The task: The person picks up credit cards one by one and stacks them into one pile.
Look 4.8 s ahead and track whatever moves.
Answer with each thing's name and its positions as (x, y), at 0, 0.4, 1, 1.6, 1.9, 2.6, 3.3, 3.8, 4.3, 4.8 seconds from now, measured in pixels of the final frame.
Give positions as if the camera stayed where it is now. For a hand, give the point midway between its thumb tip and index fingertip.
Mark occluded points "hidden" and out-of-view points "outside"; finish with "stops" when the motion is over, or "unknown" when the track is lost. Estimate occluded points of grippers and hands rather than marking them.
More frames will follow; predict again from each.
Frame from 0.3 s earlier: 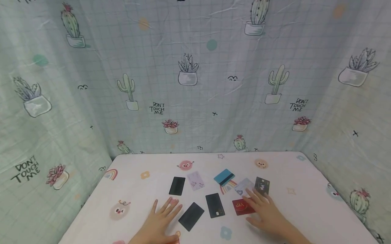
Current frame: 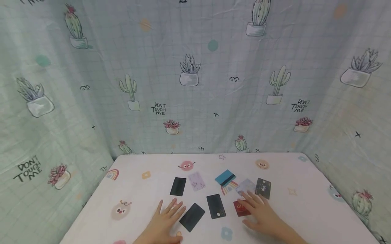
right hand: (239, 212) (230, 211) (218, 210) (208, 211) (205, 212) (198, 211) (195, 213) (197, 214) stops

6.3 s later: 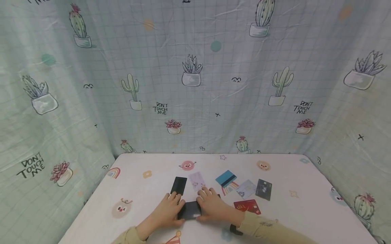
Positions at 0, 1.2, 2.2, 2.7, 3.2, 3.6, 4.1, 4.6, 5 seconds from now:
left hand: (182, 213) (184, 210) (184, 210) (185, 210) (184, 210) (183, 207) (178, 200) (173, 194) (173, 193)
right hand: (197, 211) (199, 210) (199, 210) (200, 209) (200, 209) (202, 207) (202, 201) (199, 192) (193, 187)

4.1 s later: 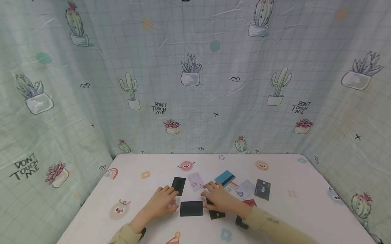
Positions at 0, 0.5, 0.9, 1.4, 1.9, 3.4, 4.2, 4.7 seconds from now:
left hand: (177, 201) (172, 195) (172, 193) stops
right hand: (201, 201) (198, 192) (192, 187) (183, 183) (178, 182) (177, 185) (181, 184) (182, 187)

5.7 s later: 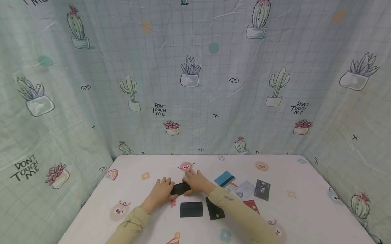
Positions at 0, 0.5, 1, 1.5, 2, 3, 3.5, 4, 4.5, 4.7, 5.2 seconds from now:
black card: (180, 188) (180, 189) (179, 189) (180, 190) (180, 189) (184, 192) (187, 195) (190, 198) (190, 202) (190, 204) (190, 206)
left hand: (173, 192) (173, 191) (173, 190) (174, 192) (174, 192) (177, 194) (179, 197) (182, 201) (181, 205) (181, 207) (182, 210)
right hand: (182, 189) (183, 189) (183, 189) (184, 191) (184, 189) (188, 192) (192, 195) (194, 198) (195, 203) (195, 205) (196, 207)

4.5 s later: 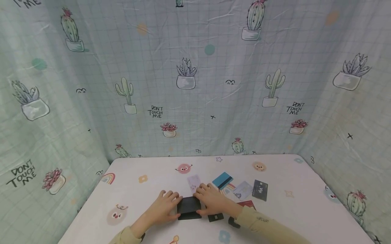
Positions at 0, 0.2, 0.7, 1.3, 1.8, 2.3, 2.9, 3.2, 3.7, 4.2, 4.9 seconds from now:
right hand: (193, 205) (194, 207) (195, 209) (196, 211) (196, 212) (196, 213) (196, 213) (196, 212) (196, 212) (197, 209) (200, 202)

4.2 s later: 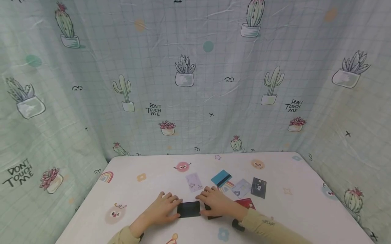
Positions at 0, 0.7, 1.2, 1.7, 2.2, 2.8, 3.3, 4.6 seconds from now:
left hand: (180, 209) (180, 204) (181, 198) (182, 192) (184, 187) (185, 184) (187, 180) (189, 185)
right hand: (196, 207) (199, 200) (200, 193) (199, 188) (198, 187) (196, 187) (193, 187) (193, 187)

